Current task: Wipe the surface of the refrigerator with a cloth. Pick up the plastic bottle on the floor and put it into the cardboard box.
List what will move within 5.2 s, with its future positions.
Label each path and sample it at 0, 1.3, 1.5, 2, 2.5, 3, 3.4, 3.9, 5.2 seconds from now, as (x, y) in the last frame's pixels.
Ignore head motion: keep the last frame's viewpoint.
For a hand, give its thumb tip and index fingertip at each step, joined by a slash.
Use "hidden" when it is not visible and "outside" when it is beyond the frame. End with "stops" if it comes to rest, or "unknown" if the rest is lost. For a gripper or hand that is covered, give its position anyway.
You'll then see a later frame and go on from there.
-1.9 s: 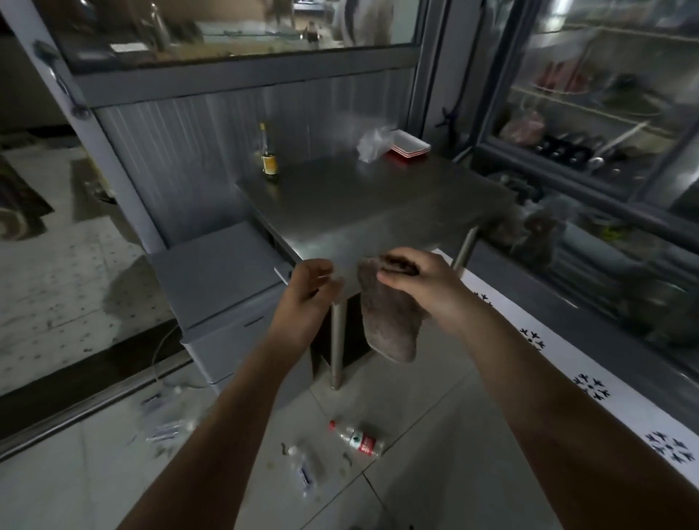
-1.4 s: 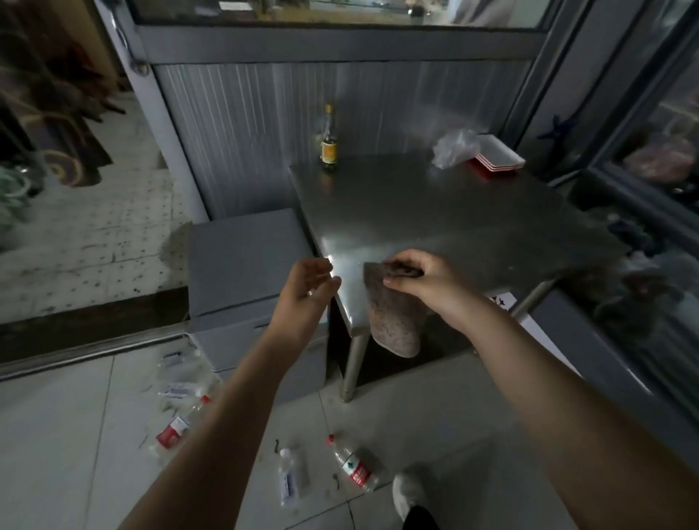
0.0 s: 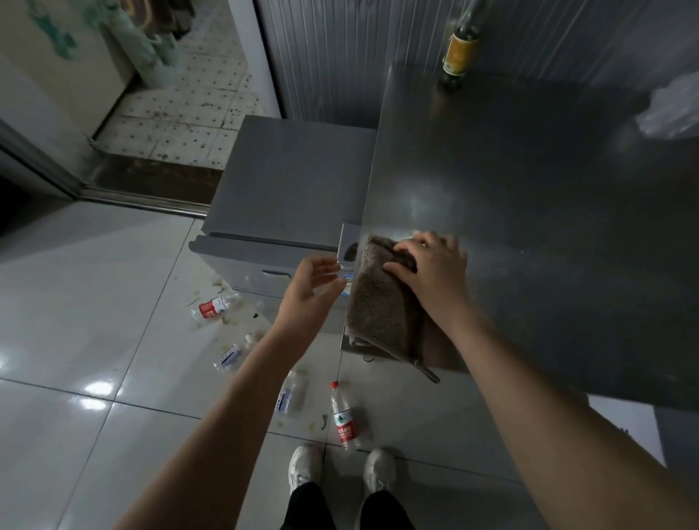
red-capped plastic bottle with red label: (343, 417) (343, 417) (343, 417) (343, 417) (340, 416) (347, 414) (333, 414) (324, 409) (315, 454)
small white-capped clear bottle with blue label: (287, 393) (287, 393) (287, 393) (287, 393) (287, 393) (287, 393) (287, 393) (288, 392) (141, 488)
left hand: (343, 277)/(340, 261) (166, 479)/(157, 467) (189, 472)/(182, 463) (264, 446)/(261, 439) (302, 430)/(301, 422) (308, 416)/(308, 412) (296, 403)/(295, 401) (295, 397)/(281, 385) (154, 481)/(150, 492)
right hand: (385, 260)/(396, 246) (225, 469)/(230, 452) (244, 466)/(258, 443) (299, 451)/(307, 445) (328, 430)/(338, 421) (328, 422)/(346, 417) (319, 418)/(327, 418) (310, 412)/(320, 411) (273, 496)/(281, 485)

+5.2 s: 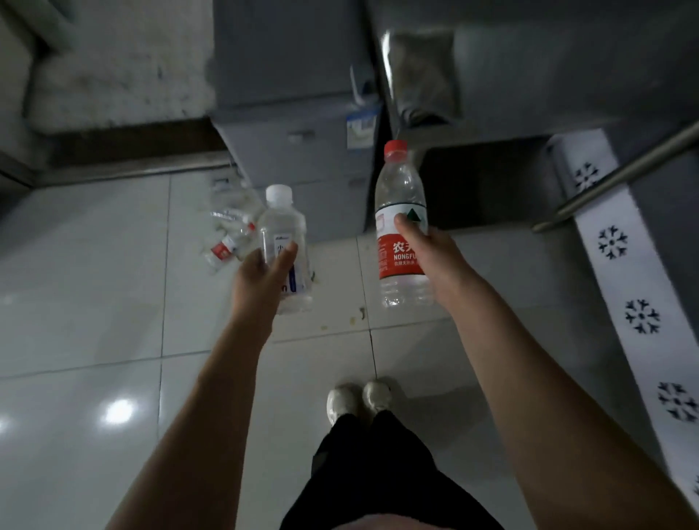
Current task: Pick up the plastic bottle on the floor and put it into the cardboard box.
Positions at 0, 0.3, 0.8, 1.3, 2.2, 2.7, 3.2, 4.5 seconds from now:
red-capped plastic bottle with red label: (401, 226) (474, 192) (672, 275) outside hidden hidden hidden hidden
small white-capped clear bottle with blue label: (284, 249) (352, 191) (506, 156) hidden hidden hidden hidden hidden
left hand: (292, 243)/(292, 251) (361, 176)/(355, 197) (529, 127)/(500, 150) unknown
right hand: (394, 218)/(390, 232) (469, 172)/(452, 197) outside/(639, 255) unknown

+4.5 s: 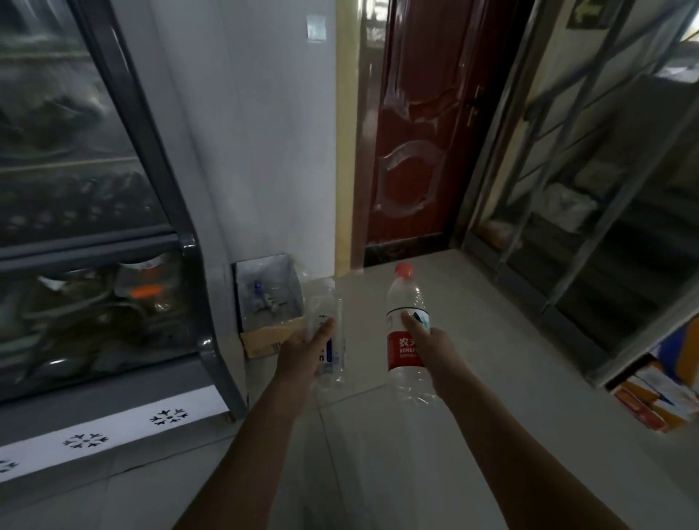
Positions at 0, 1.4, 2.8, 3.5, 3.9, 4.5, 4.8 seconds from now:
red-capped plastic bottle with red label: (407, 333) (283, 237) (289, 328) (286, 319) stops
small white-capped clear bottle with blue label: (327, 333) (257, 236) (275, 334) stops
left hand: (333, 320)/(335, 336) (257, 232)/(256, 245) (276, 330)/(271, 336) (264, 305)/(259, 308) (252, 251)/(249, 251) (245, 180)/(238, 177) (248, 161)/(236, 162)
right hand: (400, 318)/(400, 338) (278, 230)/(286, 242) (282, 327)/(293, 329) (278, 300)/(282, 302) (269, 247)/(273, 253) (254, 175)/(256, 175) (259, 163)/(257, 161)

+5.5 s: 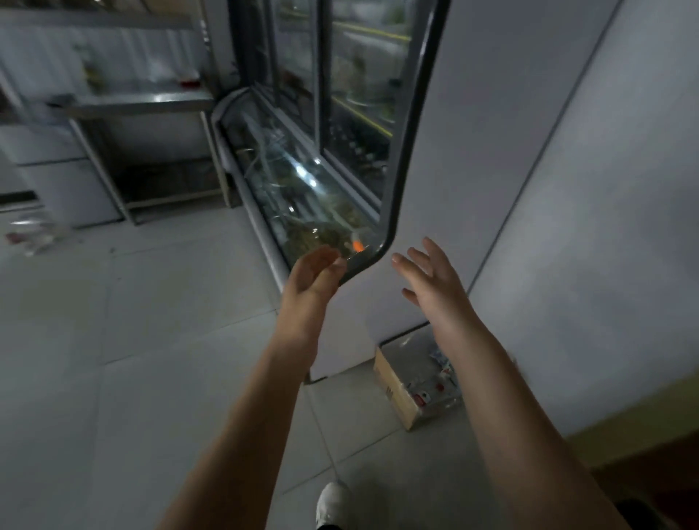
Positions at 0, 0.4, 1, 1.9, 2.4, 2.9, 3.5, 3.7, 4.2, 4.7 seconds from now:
left hand: (344, 261)/(338, 248) (15, 355)/(11, 324) outside outside outside outside outside outside outside outside
right hand: (391, 253)/(419, 232) (111, 317)/(182, 262) outside outside outside outside outside outside outside outside

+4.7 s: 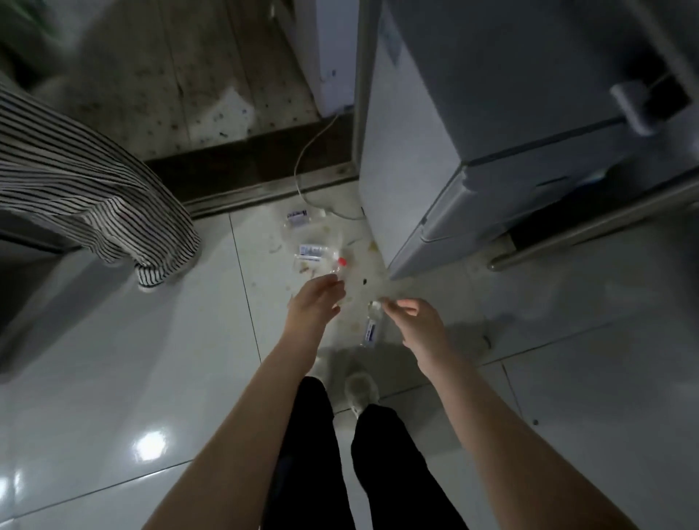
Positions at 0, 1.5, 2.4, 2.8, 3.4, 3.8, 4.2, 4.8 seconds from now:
red-capped plastic bottle with red label: (337, 273) (328, 284) (322, 289) (293, 280) (267, 255) (279, 217) (317, 214) hidden
small white-capped clear bottle with blue label: (371, 326) (363, 313) (349, 300) (340, 293) (367, 275) (440, 286) (540, 493) hidden
left hand: (343, 289)/(343, 278) (331, 285)/(330, 287) (327, 291)/(320, 288) (297, 281)/(290, 277) (270, 259)/(257, 251) (263, 220)/(258, 209) (227, 245)/(275, 209) unknown
right hand: (384, 301)/(393, 302) (356, 306)/(361, 315) (345, 290)/(351, 302) (333, 278)/(340, 293) (362, 241)/(365, 275) (444, 233)/(434, 270) (607, 431)/(515, 444) unknown

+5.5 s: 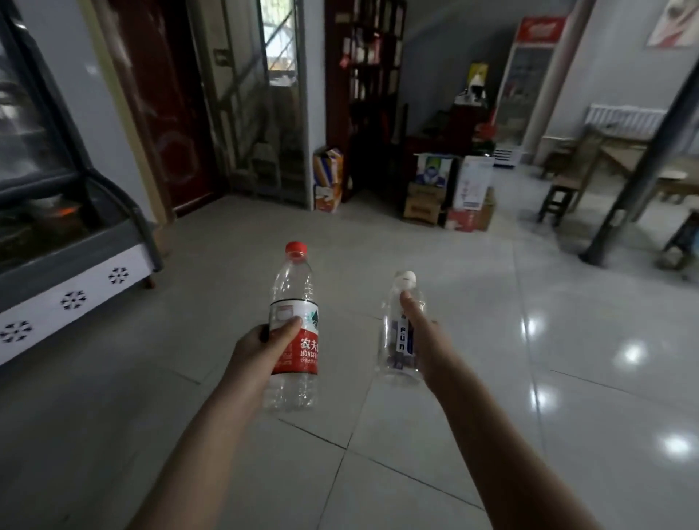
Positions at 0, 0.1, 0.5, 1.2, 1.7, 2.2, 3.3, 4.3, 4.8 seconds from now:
red-capped plastic bottle with red label: (294, 327) (322, 308) (352, 239) (398, 187) (401, 169) (369, 147) (280, 130) (228, 121) (191, 120)
small white-capped clear bottle with blue label: (402, 328) (422, 318) (421, 259) (447, 194) (438, 175) (393, 148) (295, 130) (234, 121) (197, 123)
left hand: (306, 322)/(302, 332) (329, 302)/(328, 311) (357, 235)/(356, 243) (403, 181)/(399, 191) (405, 164)/(402, 172) (372, 141)/(369, 150) (281, 126)/(278, 132) (227, 118)/(228, 121) (190, 115)/(189, 121)
right hand: (399, 296)/(386, 326) (419, 287)/(406, 316) (418, 235)/(413, 259) (444, 176)/(441, 195) (436, 160)/(433, 176) (389, 136)/(390, 149) (289, 122)/(292, 131) (228, 113)/(229, 124) (191, 115)/(194, 126)

